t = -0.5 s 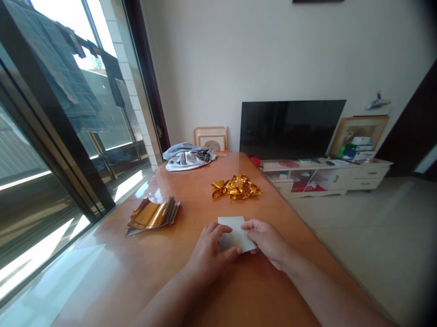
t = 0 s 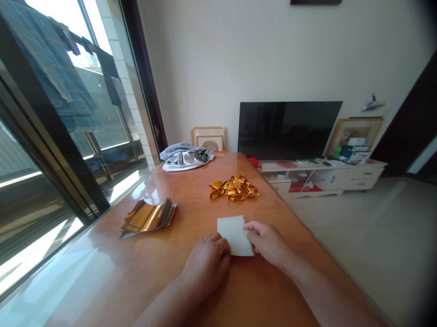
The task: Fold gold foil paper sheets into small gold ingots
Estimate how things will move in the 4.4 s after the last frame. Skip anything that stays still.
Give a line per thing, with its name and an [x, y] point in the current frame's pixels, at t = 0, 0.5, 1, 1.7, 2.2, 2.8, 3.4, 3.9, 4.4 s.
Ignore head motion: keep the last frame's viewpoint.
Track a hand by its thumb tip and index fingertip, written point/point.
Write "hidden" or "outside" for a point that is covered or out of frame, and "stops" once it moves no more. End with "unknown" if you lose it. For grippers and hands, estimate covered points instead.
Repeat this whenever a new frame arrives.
left hand: [223, 258]/[228, 259] [228, 257]/[231, 263] [225, 254]/[228, 256] [218, 247]/[217, 254] [215, 243]/[216, 257] [220, 246]/[214, 256] stops
right hand: [246, 233]/[243, 233] [251, 254]/[246, 253] [250, 248]/[255, 255] [244, 241]/[252, 249] stops

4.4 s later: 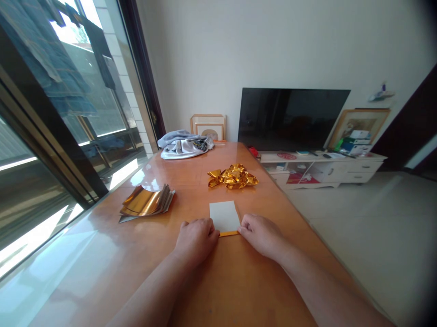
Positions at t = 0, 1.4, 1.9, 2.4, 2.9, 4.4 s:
left hand: [216, 231]/[211, 237] [222, 243]/[225, 244] [222, 245]/[226, 244] [234, 251]/[228, 246] [215, 244]/[208, 252] [223, 220]/[221, 226]
right hand: [242, 228]/[246, 232] [240, 222]/[249, 228] [241, 229]/[253, 232] [242, 228]/[255, 233] [242, 229]/[256, 234] [234, 223]/[239, 231]

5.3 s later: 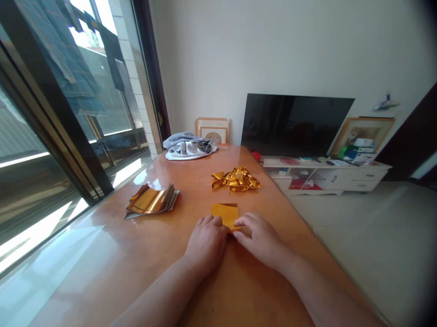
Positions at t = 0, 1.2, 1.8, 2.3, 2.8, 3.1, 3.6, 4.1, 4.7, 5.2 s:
gold foil sheet with white back: [225, 217] [224, 219] [224, 221] [224, 220] [225, 220] [225, 219] [225, 220] [224, 222] [222, 225] [227, 246]
left hand: [228, 234]/[230, 239] [211, 230]/[207, 238] [212, 234]/[207, 237] [213, 234]/[207, 237] [213, 233]/[220, 231] [228, 240]/[231, 240] [228, 243]/[228, 247] [227, 254]/[230, 248] [233, 259]/[232, 246] [238, 292]/[236, 280]
right hand: [239, 232]/[237, 230] [241, 229]/[244, 235] [241, 232]/[244, 236] [242, 233]/[245, 236] [242, 233]/[244, 235] [241, 232]/[244, 234] [248, 227]/[244, 229] [237, 252]/[233, 236] [233, 249]/[229, 235] [239, 279]/[231, 267]

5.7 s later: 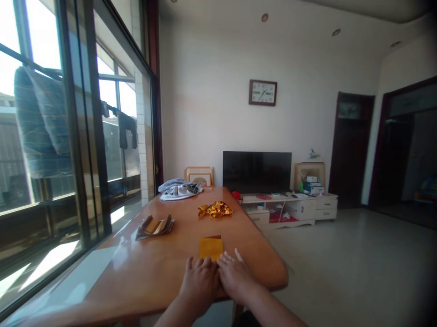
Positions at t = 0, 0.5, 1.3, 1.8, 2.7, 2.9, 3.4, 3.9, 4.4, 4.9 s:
gold foil sheet with white back: [211, 249] [212, 250] [212, 250] [213, 249] [218, 247] [216, 247] [216, 249] [218, 254] [213, 260] [214, 260]
left hand: [218, 274]/[220, 272] [217, 276]/[216, 270] [202, 275]/[201, 274] [202, 263]/[200, 266] [206, 248]/[205, 243] [210, 251]/[211, 239] [204, 256]/[207, 256] [213, 269]/[214, 271] [216, 272]/[218, 273] [216, 269]/[217, 273]
right hand: [220, 268]/[215, 265] [223, 268]/[219, 260] [223, 269]/[218, 261] [222, 270]/[218, 259] [227, 256]/[221, 251] [223, 252]/[217, 236] [227, 246]/[222, 240] [228, 245]/[232, 227] [230, 273]/[225, 267] [229, 271]/[228, 272]

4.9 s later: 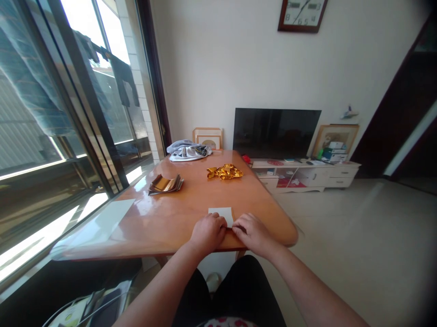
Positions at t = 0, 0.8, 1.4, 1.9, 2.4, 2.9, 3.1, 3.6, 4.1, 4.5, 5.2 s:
left hand: [224, 227]/[224, 230] [214, 227]/[214, 229] [211, 225]/[208, 231] [211, 226]/[206, 229] [210, 227]/[206, 229] [210, 227]/[206, 228] [209, 226]/[207, 226] [222, 231]/[223, 233] [226, 237]/[226, 234] [227, 239]/[228, 234] [227, 240]/[228, 235]
right hand: [236, 230]/[235, 230] [237, 223]/[238, 228] [237, 225]/[240, 229] [236, 225]/[240, 229] [236, 226]/[240, 229] [237, 227]/[240, 230] [238, 228]/[240, 230] [237, 228]/[239, 229] [238, 225]/[239, 226] [236, 232]/[230, 222] [237, 235]/[236, 222]

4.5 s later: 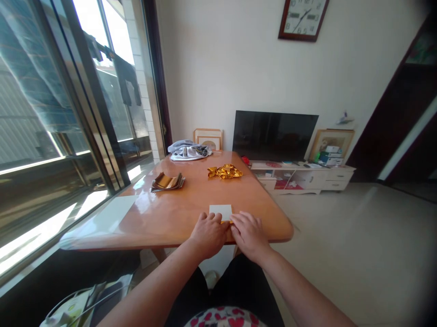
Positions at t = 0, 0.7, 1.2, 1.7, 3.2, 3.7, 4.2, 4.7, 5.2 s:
gold foil sheet with white back: [221, 214] [222, 215] [221, 215] [221, 216] [221, 214] [223, 209] [229, 204] [226, 199] [228, 216]
left hand: [228, 232]/[228, 228] [228, 234]/[228, 229] [225, 233]/[224, 231] [215, 232]/[211, 233] [225, 231]/[227, 223] [222, 212]/[225, 216] [221, 196]/[224, 202] [217, 195]/[219, 197] [218, 206]/[217, 200]
right hand: [236, 227]/[230, 217] [237, 229]/[236, 218] [234, 230]/[231, 220] [234, 230]/[231, 220] [242, 225]/[237, 215] [244, 222]/[237, 207] [237, 204]/[241, 192] [241, 204]/[240, 204] [234, 227]/[230, 225]

